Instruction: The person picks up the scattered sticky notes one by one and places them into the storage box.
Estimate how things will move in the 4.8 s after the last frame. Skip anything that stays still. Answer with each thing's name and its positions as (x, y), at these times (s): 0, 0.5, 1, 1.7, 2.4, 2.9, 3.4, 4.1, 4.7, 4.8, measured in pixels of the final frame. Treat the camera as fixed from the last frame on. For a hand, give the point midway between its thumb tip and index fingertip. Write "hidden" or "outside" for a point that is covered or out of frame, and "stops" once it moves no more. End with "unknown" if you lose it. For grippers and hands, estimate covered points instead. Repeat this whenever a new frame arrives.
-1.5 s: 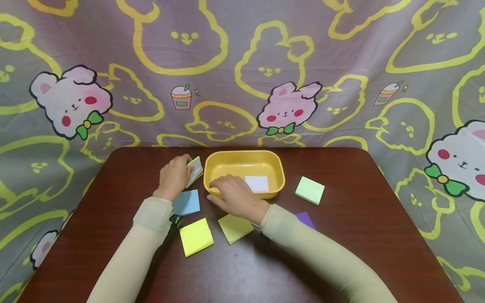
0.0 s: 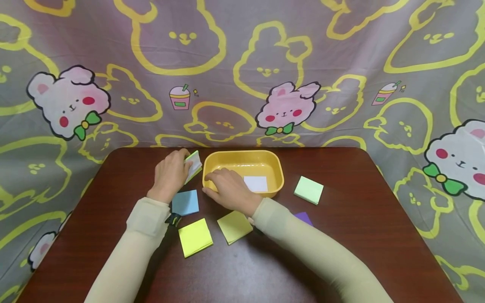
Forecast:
lime-green sticky note pad with white face: (192, 167) (194, 165) (195, 164) (200, 163) (203, 163) (205, 163) (208, 164) stops
left hand: (190, 160) (191, 158) (193, 158) (197, 157) (200, 157) (202, 157) (206, 158) stops
right hand: (204, 185) (202, 183) (202, 182) (205, 180) (208, 178) (213, 178) (216, 176) stops

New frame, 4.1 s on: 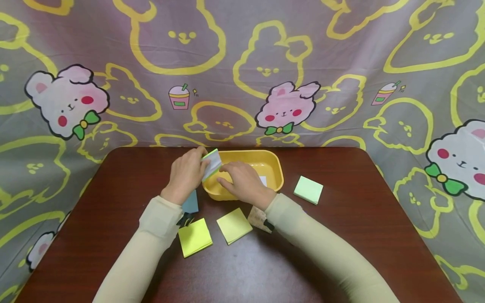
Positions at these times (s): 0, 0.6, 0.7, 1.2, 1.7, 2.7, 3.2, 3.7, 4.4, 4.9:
lime-green sticky note pad with white face: (211, 164) (210, 164) (210, 164) (215, 164) (221, 168) (228, 179) (230, 180) stops
left hand: (208, 158) (208, 158) (209, 157) (213, 158) (218, 161) (226, 171) (227, 171) (226, 176) (231, 173) (233, 172)
right hand: (218, 175) (217, 174) (218, 173) (221, 171) (227, 172) (232, 176) (234, 177) stops

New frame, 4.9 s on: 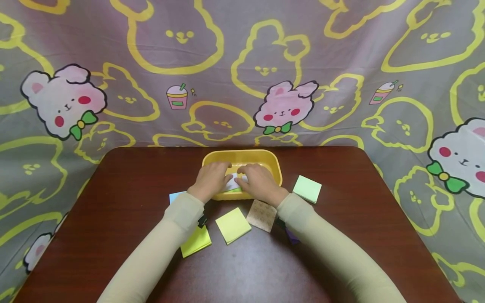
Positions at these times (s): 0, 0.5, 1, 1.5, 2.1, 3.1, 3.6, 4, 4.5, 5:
left hand: (231, 172) (230, 173) (230, 174) (233, 176) (238, 178) (250, 182) (256, 184) (259, 185) (264, 187) (270, 189)
right hand: (236, 177) (236, 175) (237, 174) (239, 174) (244, 174) (253, 174) (260, 175) (266, 176) (275, 176) (283, 179)

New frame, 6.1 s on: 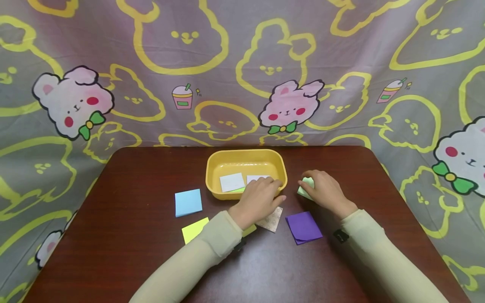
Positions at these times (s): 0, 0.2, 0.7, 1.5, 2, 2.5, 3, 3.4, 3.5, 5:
left hand: (283, 191) (284, 191) (288, 194) (293, 196) stops
right hand: (301, 180) (301, 180) (306, 181) (310, 183) (312, 184) (312, 184) (314, 180) (313, 181) (313, 181) (315, 177)

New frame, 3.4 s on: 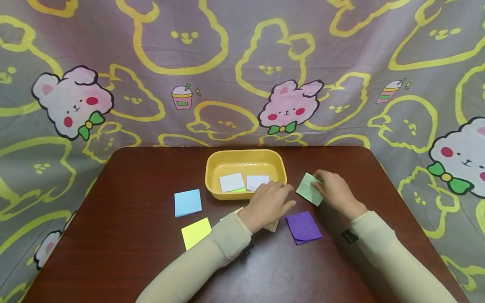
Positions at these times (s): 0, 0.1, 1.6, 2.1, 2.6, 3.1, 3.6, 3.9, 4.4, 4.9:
pale mint-green sticky note pad: (311, 189) (311, 189) (312, 184) (311, 184) (310, 183) (307, 183) (303, 181) (300, 180) (298, 179) (294, 178)
left hand: (293, 197) (294, 197) (295, 195) (295, 194) (295, 192) (290, 190) (287, 189) (286, 187) (280, 186) (276, 184)
right hand: (312, 182) (312, 182) (315, 177) (313, 177) (313, 176) (310, 175) (305, 174) (302, 172) (300, 172) (295, 171)

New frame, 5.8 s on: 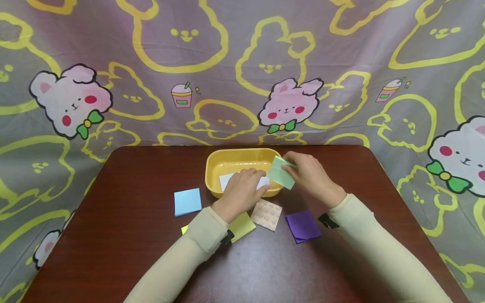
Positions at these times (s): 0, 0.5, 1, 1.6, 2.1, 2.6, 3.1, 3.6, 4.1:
pale mint-green sticky note pad: (283, 173) (276, 171) (270, 169) (264, 170) (260, 172) (257, 176) stops
left hand: (267, 181) (262, 179) (257, 178) (253, 177) (250, 177) stops
right hand: (282, 165) (276, 164) (271, 163) (264, 164) (261, 166) (255, 167) stops

